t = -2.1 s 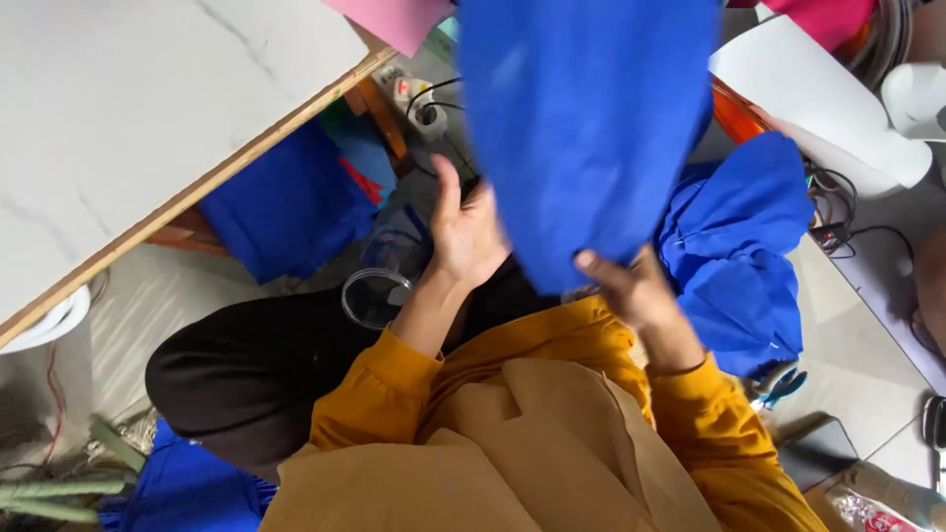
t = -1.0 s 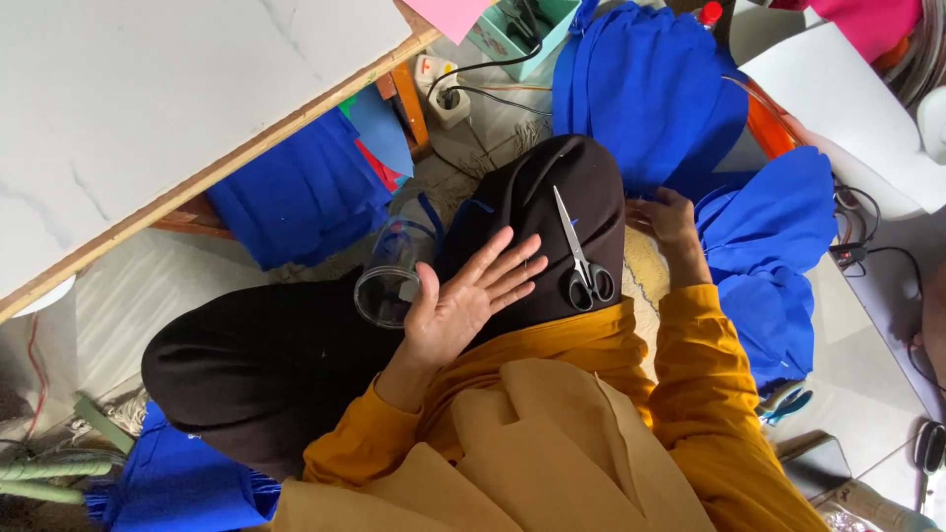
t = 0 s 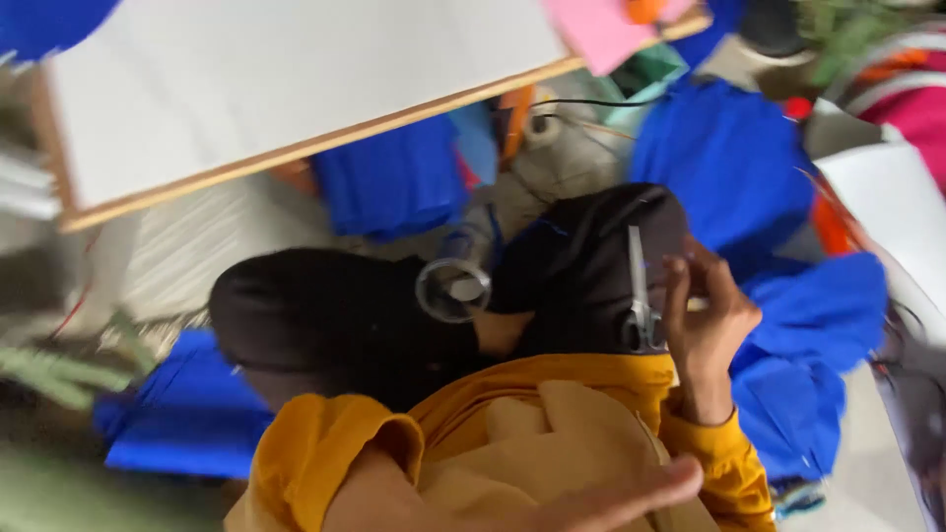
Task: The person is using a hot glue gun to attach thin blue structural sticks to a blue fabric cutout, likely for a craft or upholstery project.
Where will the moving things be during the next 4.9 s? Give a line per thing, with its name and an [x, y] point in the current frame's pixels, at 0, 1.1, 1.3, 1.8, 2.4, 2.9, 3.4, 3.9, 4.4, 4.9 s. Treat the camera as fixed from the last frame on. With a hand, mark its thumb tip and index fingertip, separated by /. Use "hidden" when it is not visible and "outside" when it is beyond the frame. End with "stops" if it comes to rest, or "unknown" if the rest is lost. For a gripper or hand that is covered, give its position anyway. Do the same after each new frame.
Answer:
scalloped blue fabric petal: [44, 22] [140, 15] [175, 60] [239, 44] [228, 22] [235, 31] stops
right hand: [679, 263]/[688, 242] [551, 290]/[551, 263] [547, 293]/[546, 265] [545, 302]/[544, 272] [582, 236]/[584, 197] outside outside outside outside outside

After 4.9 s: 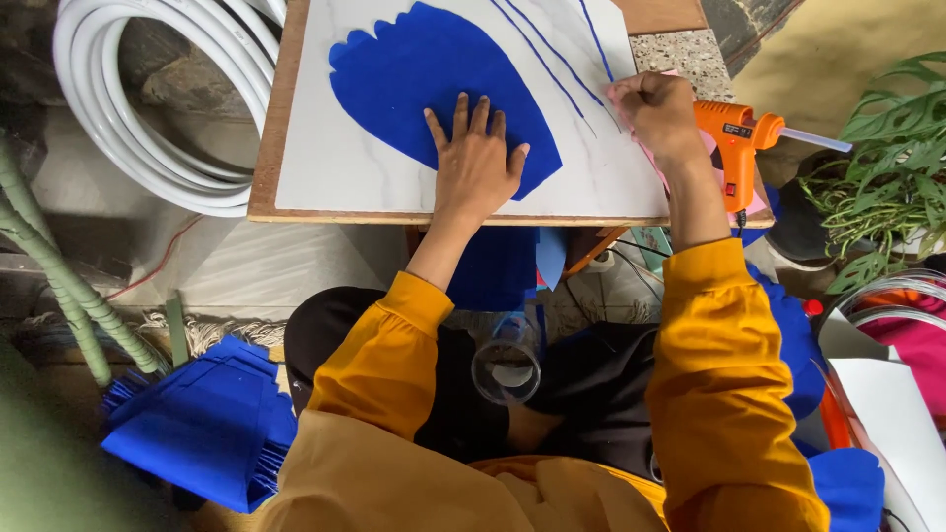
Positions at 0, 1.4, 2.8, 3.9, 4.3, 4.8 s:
blue-wrapped wire stick: [596, 37] [524, 235] [561, 127] [550, 146] [561, 142] [576, 139]
orange hot glue gun: [735, 133] hidden [731, 149] [655, 272] [650, 281] [654, 281]
left hand: [523, 147]/[497, 118] [507, 290]/[508, 270] [534, 277]/[534, 271] [551, 257]/[552, 245] [555, 260]/[556, 249] [555, 262]/[558, 252]
right hand: [622, 96]/[611, 94] [672, 320]/[665, 324] [709, 173]/[721, 190] [644, 281]/[643, 269] [638, 293]/[648, 289] [636, 295]/[648, 299]

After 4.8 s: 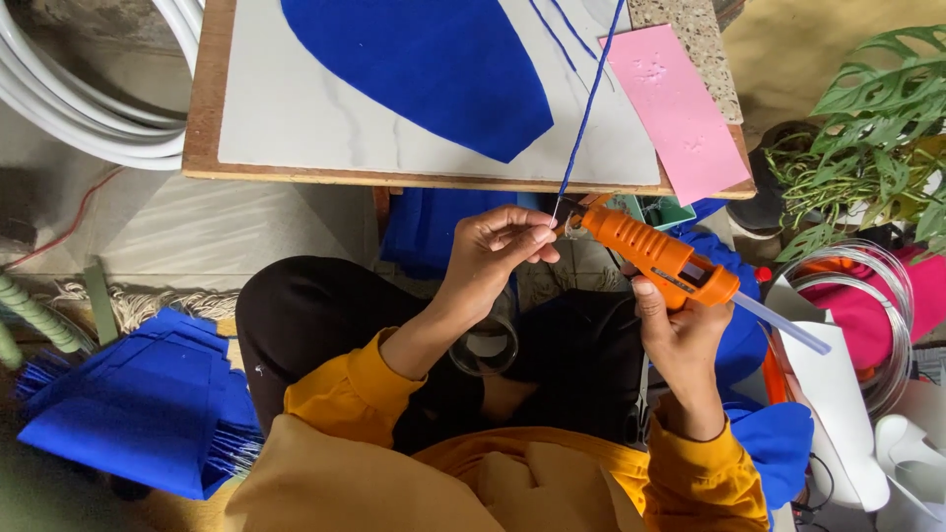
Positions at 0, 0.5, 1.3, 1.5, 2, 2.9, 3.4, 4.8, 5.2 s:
blue-wrapped wire stick: [591, 92] [605, 85] [611, 88] [613, 87] [612, 82] [612, 85] [594, 87] [597, 94] [595, 95]
right hand: [634, 272]/[645, 276] [647, 273]/[660, 264] [644, 277]/[674, 263] [639, 278]/[675, 265] [645, 276]/[676, 261] [635, 284]/[665, 277] [630, 283]/[648, 273] [628, 289]/[650, 282] [629, 291]/[652, 281]

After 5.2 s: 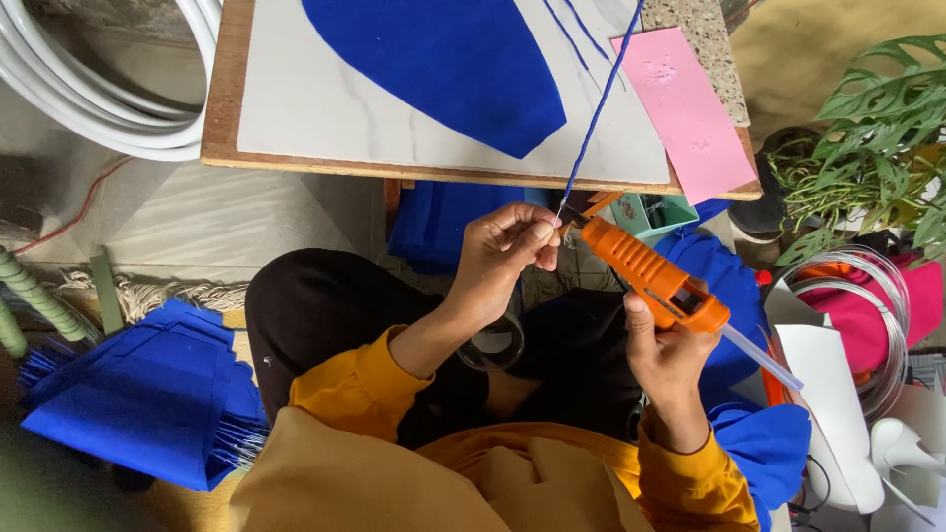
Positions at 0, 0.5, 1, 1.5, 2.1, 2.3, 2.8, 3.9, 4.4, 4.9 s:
blue-wrapped wire stick: [605, 95] [604, 93] [609, 93] [612, 93] [612, 92] [611, 93] [611, 104] [523, 208] [522, 217] [539, 205]
orange hot glue gun: [656, 276] [660, 275] [662, 271] [662, 270] [657, 275] [661, 273] [796, 144] hidden hidden hidden
left hand: [551, 226]/[558, 224] [551, 226]/[559, 224] [551, 228]/[558, 226] [552, 230]/[560, 228] [551, 229]/[561, 230] [550, 228]/[559, 230] [555, 244]/[562, 243] [516, 233]/[518, 222] [516, 243]/[516, 231] [523, 251]/[522, 241]
right hand: [632, 291]/[655, 282] [636, 289]/[646, 287] [633, 287]/[646, 278] [635, 284]/[651, 276] [629, 288]/[646, 283] [635, 283]/[650, 275] [778, 180]/[750, 151] [554, 312]/[548, 304] [593, 258]/[587, 252] [549, 271]/[549, 271]

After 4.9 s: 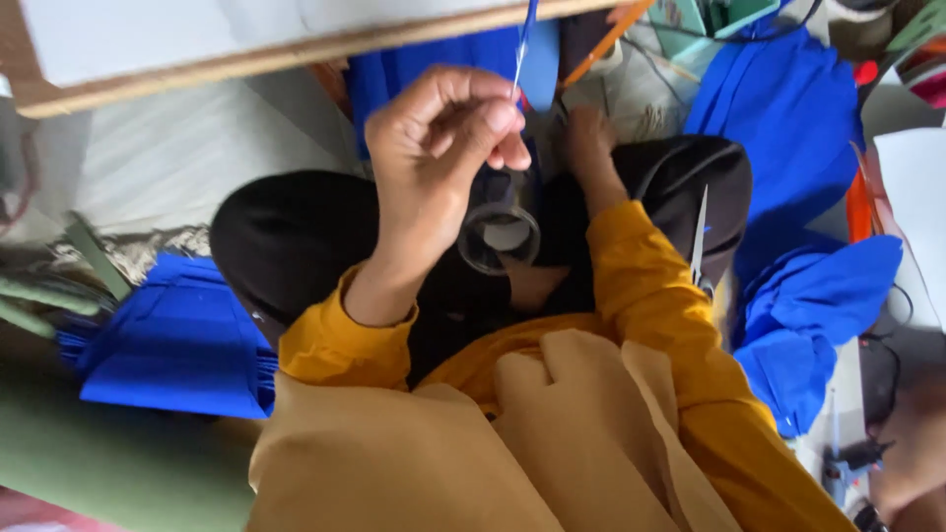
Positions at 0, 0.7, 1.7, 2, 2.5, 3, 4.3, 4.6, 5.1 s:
blue-wrapped wire stick: [528, 27] outside outside outside outside outside outside outside outside
narrow blue fabric strip: hidden [593, 88] [579, 87] [584, 86] [603, 89] [639, 98] [619, 103] [630, 105] [636, 103]
left hand: [512, 112]/[510, 95] [542, 115]/[533, 81] [555, 134]/[561, 76] [558, 135]/[564, 78] [561, 133]/[574, 76] [565, 133]/[583, 75] [550, 114]/[593, 74] [555, 116]/[598, 75] [567, 120]/[585, 110]
right hand: [581, 126]/[581, 126] [624, 84]/[607, 89] [615, 76]/[594, 88] [618, 74]/[595, 83] [610, 83]/[597, 78] [614, 87]/[598, 82] [590, 100]/[593, 73] [596, 89]/[598, 74] [608, 81]/[599, 81]

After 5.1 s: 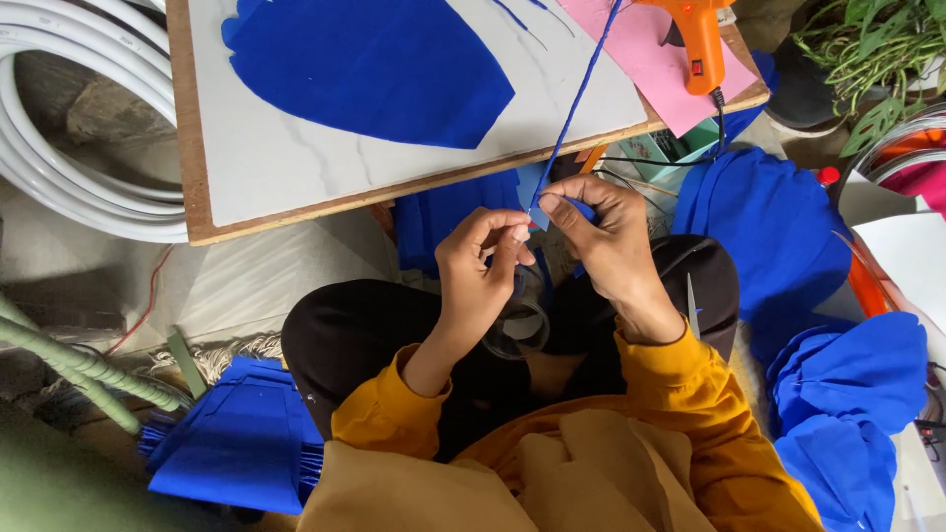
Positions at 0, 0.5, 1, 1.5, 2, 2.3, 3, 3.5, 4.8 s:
blue-wrapped wire stick: [581, 92] [573, 92] [481, 131] [475, 137] [483, 139] [488, 140] [490, 144] [494, 146] [483, 141]
narrow blue fabric strip: [571, 205] [573, 210] [535, 246] [530, 248] [533, 252] [512, 250] [516, 253] [522, 251] [534, 246]
left hand: [521, 224]/[532, 216] [525, 231]/[532, 225] [505, 216]/[508, 200] [498, 213]/[502, 199] [503, 218]/[508, 203] [499, 218]/[506, 212] [511, 221]/[514, 212] [508, 221]/[513, 215] [509, 224]/[506, 216]
right hand: [547, 195]/[542, 196] [548, 198]/[541, 206] [504, 245]/[502, 243] [511, 254]/[500, 248] [504, 251]/[502, 260] [520, 253]/[506, 253] [511, 263]/[501, 262] [509, 260]/[506, 265] [508, 245]/[507, 253]

